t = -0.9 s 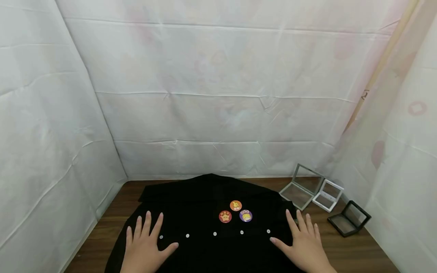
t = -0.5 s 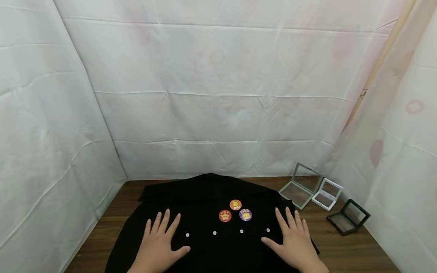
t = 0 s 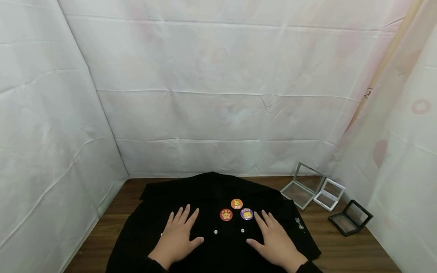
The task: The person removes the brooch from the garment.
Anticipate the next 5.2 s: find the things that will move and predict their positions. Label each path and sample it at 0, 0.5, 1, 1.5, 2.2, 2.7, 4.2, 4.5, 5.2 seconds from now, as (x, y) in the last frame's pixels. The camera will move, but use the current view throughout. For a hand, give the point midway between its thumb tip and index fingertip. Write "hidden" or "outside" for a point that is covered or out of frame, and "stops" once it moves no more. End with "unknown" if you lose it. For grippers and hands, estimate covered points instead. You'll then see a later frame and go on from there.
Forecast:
left hand: (200, 227) (213, 224) (221, 223) (224, 221) (224, 219) (225, 214) (221, 210) (224, 216) (224, 222)
right hand: (250, 229) (240, 222) (236, 224) (236, 224) (235, 224) (235, 223) (226, 225) stops

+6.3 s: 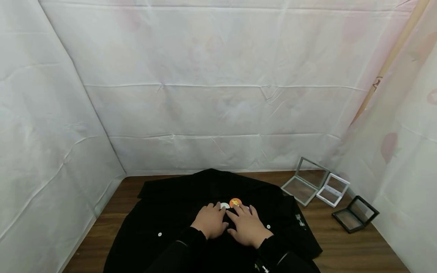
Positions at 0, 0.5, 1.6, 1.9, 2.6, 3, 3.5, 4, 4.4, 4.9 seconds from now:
red round badge with yellow star: (225, 206) (224, 206) (224, 206) (224, 206) (223, 205) (224, 205) (223, 205) (215, 206) (214, 204) (209, 202)
left hand: (225, 219) (225, 218) (221, 217) (221, 217) (219, 204) (219, 205) (218, 205) (210, 206) (209, 203) (203, 205)

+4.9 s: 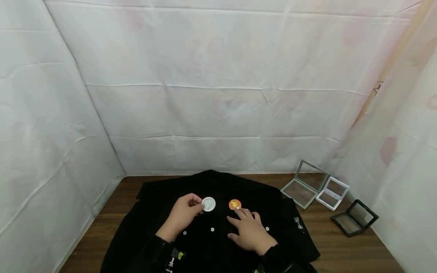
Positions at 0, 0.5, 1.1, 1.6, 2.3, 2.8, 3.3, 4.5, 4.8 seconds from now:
red round badge with yellow star: (208, 204) (205, 204) (219, 210) (228, 215) (225, 219) (230, 222) stops
left hand: (202, 206) (200, 211) (213, 216) (223, 221) (218, 218) (223, 223) stops
right hand: (226, 230) (226, 227) (233, 215) (234, 218) (230, 224) stops

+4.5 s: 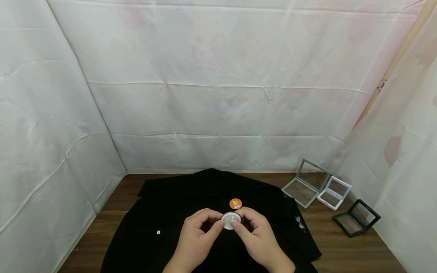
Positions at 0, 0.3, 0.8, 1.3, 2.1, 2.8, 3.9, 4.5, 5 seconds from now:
red round badge with yellow star: (231, 221) (231, 221) (231, 221) (231, 222) (230, 225) (229, 230) (270, 204) (297, 189) (302, 187)
left hand: (225, 222) (225, 223) (225, 223) (224, 224) (224, 228) (228, 233) (221, 258) (211, 250) (210, 250)
right hand: (230, 222) (231, 223) (230, 224) (230, 223) (235, 223) (230, 236) (264, 209) (295, 194) (300, 187)

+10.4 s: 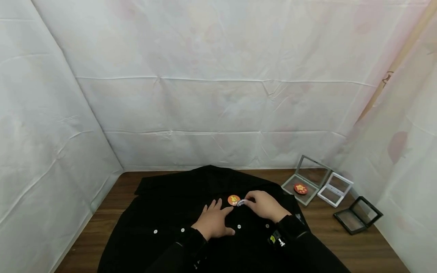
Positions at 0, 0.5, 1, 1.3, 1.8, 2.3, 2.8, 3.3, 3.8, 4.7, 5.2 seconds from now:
left hand: (233, 221) (238, 213) stops
right hand: (244, 205) (243, 201) (242, 203) (241, 211) (240, 216) stops

